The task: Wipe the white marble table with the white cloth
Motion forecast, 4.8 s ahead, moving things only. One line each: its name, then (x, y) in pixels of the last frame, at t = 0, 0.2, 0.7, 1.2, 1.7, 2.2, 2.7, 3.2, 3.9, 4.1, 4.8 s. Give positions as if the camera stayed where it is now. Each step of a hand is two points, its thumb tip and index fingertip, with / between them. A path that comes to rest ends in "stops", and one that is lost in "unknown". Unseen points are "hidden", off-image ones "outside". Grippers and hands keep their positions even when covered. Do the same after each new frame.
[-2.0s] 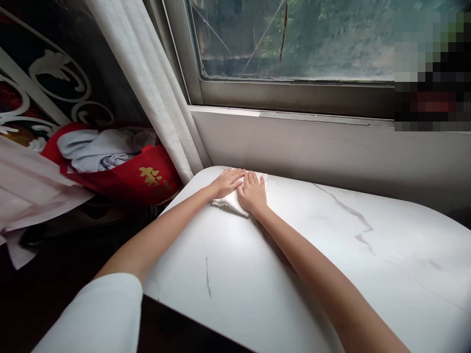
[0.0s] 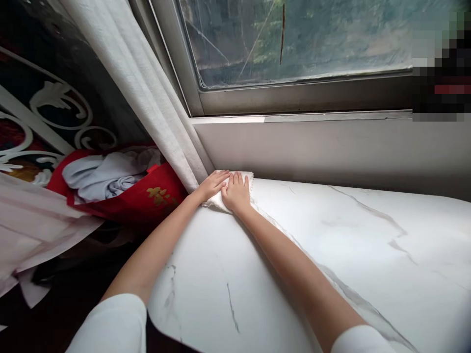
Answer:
white wiping cloth: (227, 191) (219, 207) (192, 298) (223, 216) (248, 191) (256, 220) outside (306, 201) (327, 219) (355, 282) (376, 277)
left hand: (226, 183)/(231, 175) (219, 196)/(226, 186) (187, 279)/(202, 252) (221, 205)/(224, 195) (249, 176)/(251, 178) (255, 204)/(259, 194) (316, 323)/(320, 280) (307, 190)/(307, 180) (324, 207)/(319, 192) (354, 258)/(345, 232) (375, 258)/(372, 232)
right hand: (225, 185)/(232, 174) (219, 199)/(226, 185) (176, 312)/(198, 254) (226, 199)/(225, 192) (252, 179)/(252, 173) (260, 212)/(262, 195) (327, 339)/(314, 285) (313, 193)/(308, 180) (330, 211)/(322, 194) (359, 266)/(346, 235) (381, 256)/(368, 229)

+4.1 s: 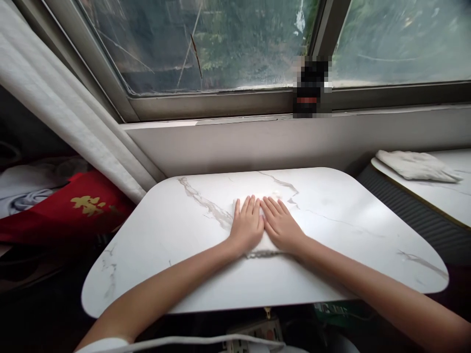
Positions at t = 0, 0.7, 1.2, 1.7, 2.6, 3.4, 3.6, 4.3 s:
white wiping cloth: (263, 230) (278, 224) (272, 183) (294, 224) (298, 187) (381, 269) (393, 276) (333, 186)
left hand: (261, 215)/(259, 200) (275, 212)/(276, 196) (270, 176)/(270, 167) (294, 213)/(288, 196) (296, 179)/(292, 170) (387, 257)/(368, 228) (403, 265)/(383, 232) (335, 177)/(326, 167)
right hand: (264, 219)/(259, 202) (278, 210)/(275, 195) (274, 175)/(270, 167) (294, 214)/(287, 199) (299, 179)/(292, 170) (379, 255)/(367, 228) (397, 262)/(382, 234) (335, 177)/(325, 168)

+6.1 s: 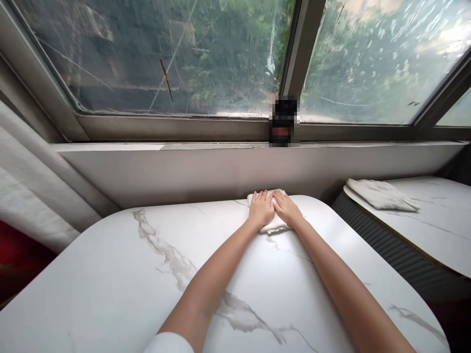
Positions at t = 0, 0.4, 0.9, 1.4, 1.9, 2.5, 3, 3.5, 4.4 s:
white wiping cloth: (273, 212) (280, 230) outside (243, 243) (239, 213) outside (199, 296) (200, 220) outside
left hand: (272, 202)/(272, 194) (278, 218)/(276, 207) outside/(296, 307) (241, 224)/(243, 211) (237, 202)/(239, 194) (231, 330)/(242, 287) (194, 266)/(203, 243) (199, 206)/(204, 198) outside/(139, 329)
right hand: (275, 203)/(272, 194) (280, 221)/(276, 208) outside/(288, 320) (244, 229)/(242, 212) (239, 205)/(238, 195) (239, 352)/(234, 284) (199, 272)/(202, 242) (200, 209)/(205, 196) outside/(133, 325)

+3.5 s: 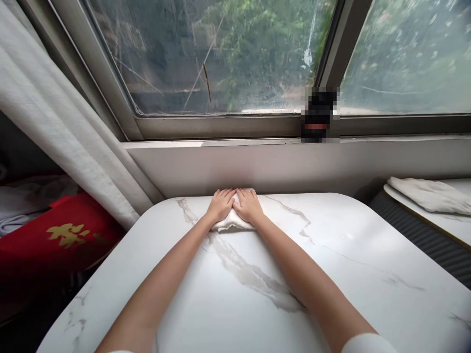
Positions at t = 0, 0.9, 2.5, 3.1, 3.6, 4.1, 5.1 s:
white wiping cloth: (233, 211) outside (107, 344) (147, 254) (188, 215) (190, 287) (236, 213)
left hand: (233, 198)/(236, 192) (192, 333)/(203, 292) (97, 323)/(118, 289) (153, 233)/(166, 221) (190, 203)/(196, 196) (193, 261)/(200, 239) (235, 201)/(237, 194)
right hand: (234, 201)/(237, 189) outside/(196, 289) outside/(104, 302) (149, 243)/(160, 222) (189, 209)/(193, 196) (188, 280)/(192, 247) (238, 205)/(236, 195)

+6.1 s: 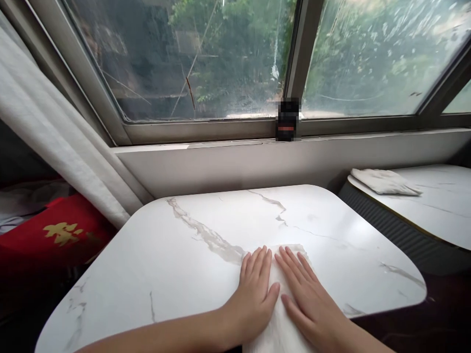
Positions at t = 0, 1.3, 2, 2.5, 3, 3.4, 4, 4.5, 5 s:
white wiping cloth: (280, 302) (317, 264) (308, 215) (321, 201) (392, 275) (379, 285) (296, 201) (303, 228) (300, 293)
left hand: (276, 282)/(274, 251) (313, 248)/(303, 226) (306, 205)/(300, 194) (319, 194)/(311, 185) (398, 263)/(375, 235) (386, 272)/(366, 243) (294, 193)/(291, 185) (302, 216)/(296, 203) (306, 288)/(301, 256)
right hand: (283, 292)/(274, 255) (312, 250)/(302, 227) (305, 203)/(299, 194) (318, 193)/(312, 185) (392, 264)/(379, 237) (379, 273)/(368, 245) (296, 193)/(292, 186) (301, 217)/(295, 202) (302, 291)/(297, 258)

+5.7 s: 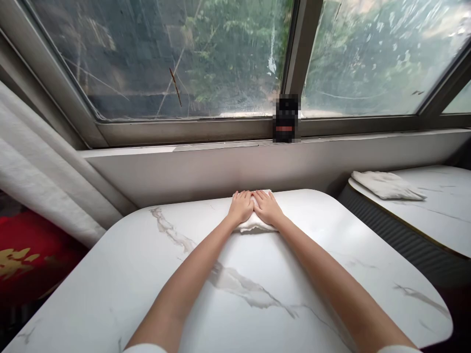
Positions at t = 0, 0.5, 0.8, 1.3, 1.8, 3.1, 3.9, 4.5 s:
white wiping cloth: (255, 213) (259, 240) (262, 337) (217, 274) (213, 217) (168, 224) outside (125, 247)
left hand: (250, 200)/(252, 195) (256, 224)/(255, 212) (260, 307)/(262, 272) (215, 251)/(216, 232) (211, 205)/(214, 197) (170, 209)/(177, 203) (82, 347)/(103, 304) (128, 229)/(138, 219)
right hand: (254, 204)/(253, 193) (258, 229)/(256, 213) (260, 317)/(254, 275) (213, 262)/(212, 234) (211, 208)/(214, 196) (166, 215)/(175, 201) outside/(93, 306) (118, 242)/(132, 219)

